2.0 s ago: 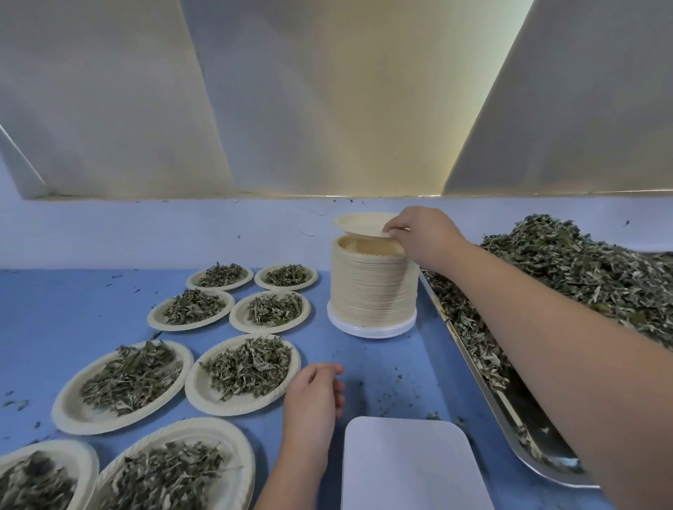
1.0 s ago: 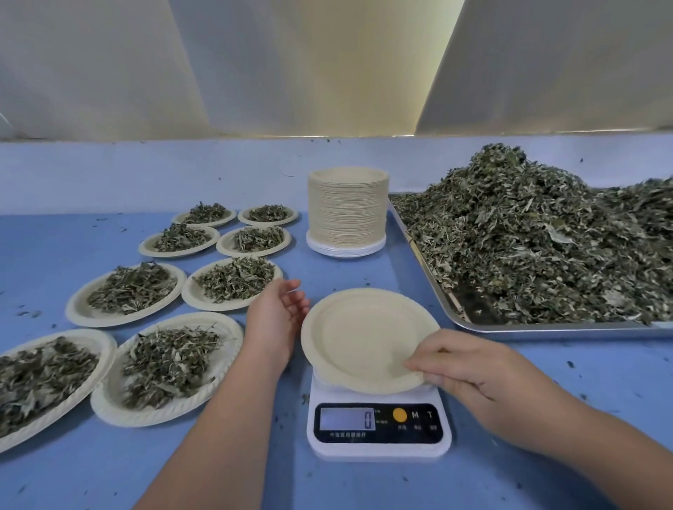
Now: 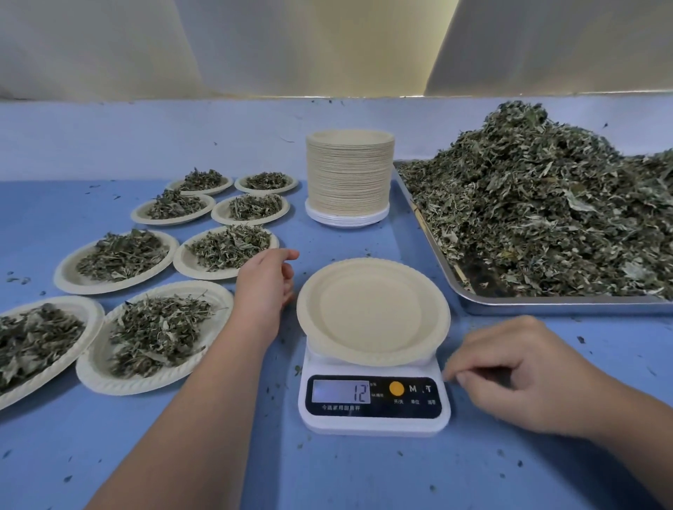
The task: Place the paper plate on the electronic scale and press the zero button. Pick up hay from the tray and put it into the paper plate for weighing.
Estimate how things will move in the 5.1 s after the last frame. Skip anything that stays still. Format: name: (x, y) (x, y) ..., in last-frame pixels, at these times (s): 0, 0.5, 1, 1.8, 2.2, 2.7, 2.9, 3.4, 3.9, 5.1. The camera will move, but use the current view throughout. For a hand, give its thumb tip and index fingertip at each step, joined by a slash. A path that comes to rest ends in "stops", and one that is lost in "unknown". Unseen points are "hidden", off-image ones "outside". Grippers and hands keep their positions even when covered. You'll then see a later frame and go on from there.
handful of dried hay: hidden hidden hidden hidden hidden (481, 243) (479, 239) (475, 222) (360, 294) (367, 296)
right hand: (461, 377)/(448, 389) (448, 395)/(436, 402) (471, 247)/(461, 232) (459, 268)/(436, 222) (446, 265)/(431, 240) (466, 235)/(469, 221) (464, 229)/(471, 227) (466, 198)/(460, 206) (336, 286)/(325, 269) (449, 264)/(446, 239)

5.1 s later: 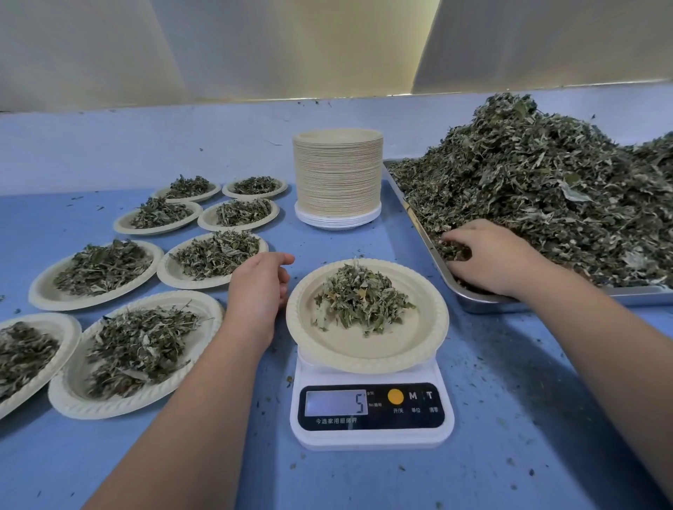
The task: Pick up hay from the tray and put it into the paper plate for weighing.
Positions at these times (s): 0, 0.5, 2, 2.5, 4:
small bunch of dried hay: hidden (462, 255) (384, 281) (387, 289) hidden
right hand: (445, 262)/(440, 236) (450, 258)/(449, 248) (358, 261)/(353, 261) (392, 217)/(395, 234) (379, 236)/(377, 240)

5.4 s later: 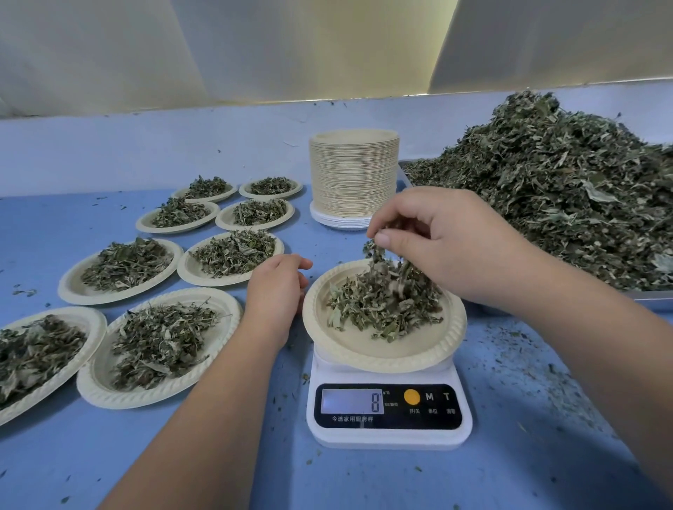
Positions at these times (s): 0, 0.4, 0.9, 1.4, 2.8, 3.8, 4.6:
pinch of dried hay: (381, 248) (443, 208) hidden hidden hidden hidden hidden
right hand: (374, 234)/(365, 238) (442, 185)/(433, 190) (456, 233)/(460, 238) (371, 259)/(367, 245) (472, 245)/(471, 245) (381, 307)/(392, 276) (383, 314)/(376, 298)

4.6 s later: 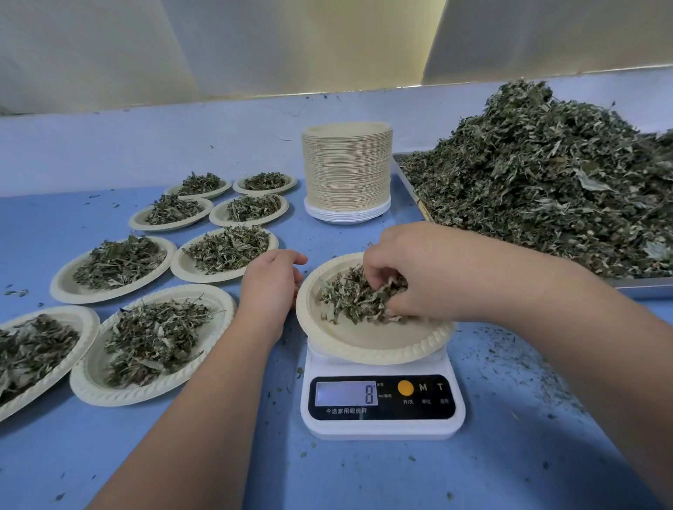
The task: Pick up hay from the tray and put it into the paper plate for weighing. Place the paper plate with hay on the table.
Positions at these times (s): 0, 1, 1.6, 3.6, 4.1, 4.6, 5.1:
beige paper plate: (375, 308) (375, 308) (379, 308) (118, 286) stops
handful of dried hay: (357, 294) (357, 294) (375, 291) (129, 278) (124, 278) stops
left hand: (291, 257)/(306, 258) (293, 260)/(307, 260) (311, 275)/(307, 298) (59, 233)/(58, 245) (191, 189)/(214, 187) (332, 141)/(338, 142) (353, 131)/(350, 142)
right hand: (376, 306)/(369, 290) (459, 246)/(462, 236) (433, 265)/(443, 284) (193, 277)/(198, 271) (257, 222)/(254, 224) (441, 210)/(431, 209) (437, 216)/(426, 216)

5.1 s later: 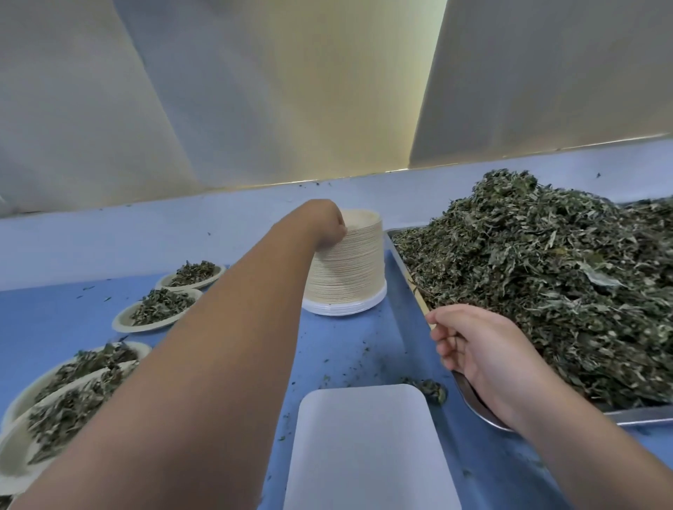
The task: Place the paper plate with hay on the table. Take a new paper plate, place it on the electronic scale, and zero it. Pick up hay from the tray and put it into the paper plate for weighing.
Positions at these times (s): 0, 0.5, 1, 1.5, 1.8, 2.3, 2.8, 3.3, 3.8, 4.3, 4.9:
beige paper plate: (352, 220) (346, 213) (366, 270) (372, 438) (375, 464) stops
small clump of dried hay: (427, 390) (427, 390) (427, 390) hidden hidden hidden (418, 361) (416, 361) (398, 390) (390, 474) (390, 474)
left hand: (340, 226)/(338, 235) (330, 210)/(333, 217) (344, 302)/(351, 303) outside outside (275, 316)/(291, 335) (287, 328)/(300, 357) (275, 326)/(290, 348) (270, 344)/(292, 358) (256, 346)/(289, 362) (258, 345)/(291, 362)
right hand: (434, 319)/(423, 321) (433, 319)/(422, 320) (450, 307)/(442, 310) (455, 311)/(450, 309) (438, 319)/(429, 319) (434, 407)/(393, 386) (422, 391)/(401, 395) (414, 384)/(400, 393) (386, 411)/(371, 393) (488, 397)/(470, 352) (474, 347)/(474, 344)

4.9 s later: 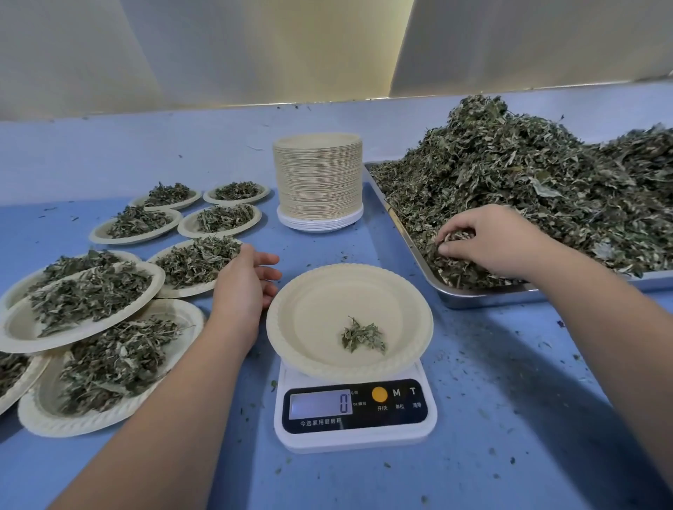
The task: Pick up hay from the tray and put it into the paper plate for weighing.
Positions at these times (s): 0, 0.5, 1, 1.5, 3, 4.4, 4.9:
bunch of dried hay: (455, 242) (457, 226) (345, 283) (342, 303) stops
bunch of dried hay with broad leaf: hidden hidden hidden hidden (446, 252) (388, 298) (388, 302)
right hand: (437, 246)/(437, 244) (441, 224)/(439, 222) (331, 285)/(321, 271) (425, 234)/(428, 237) (439, 263)/(437, 256) (358, 279)/(342, 267) (422, 331)/(427, 300)

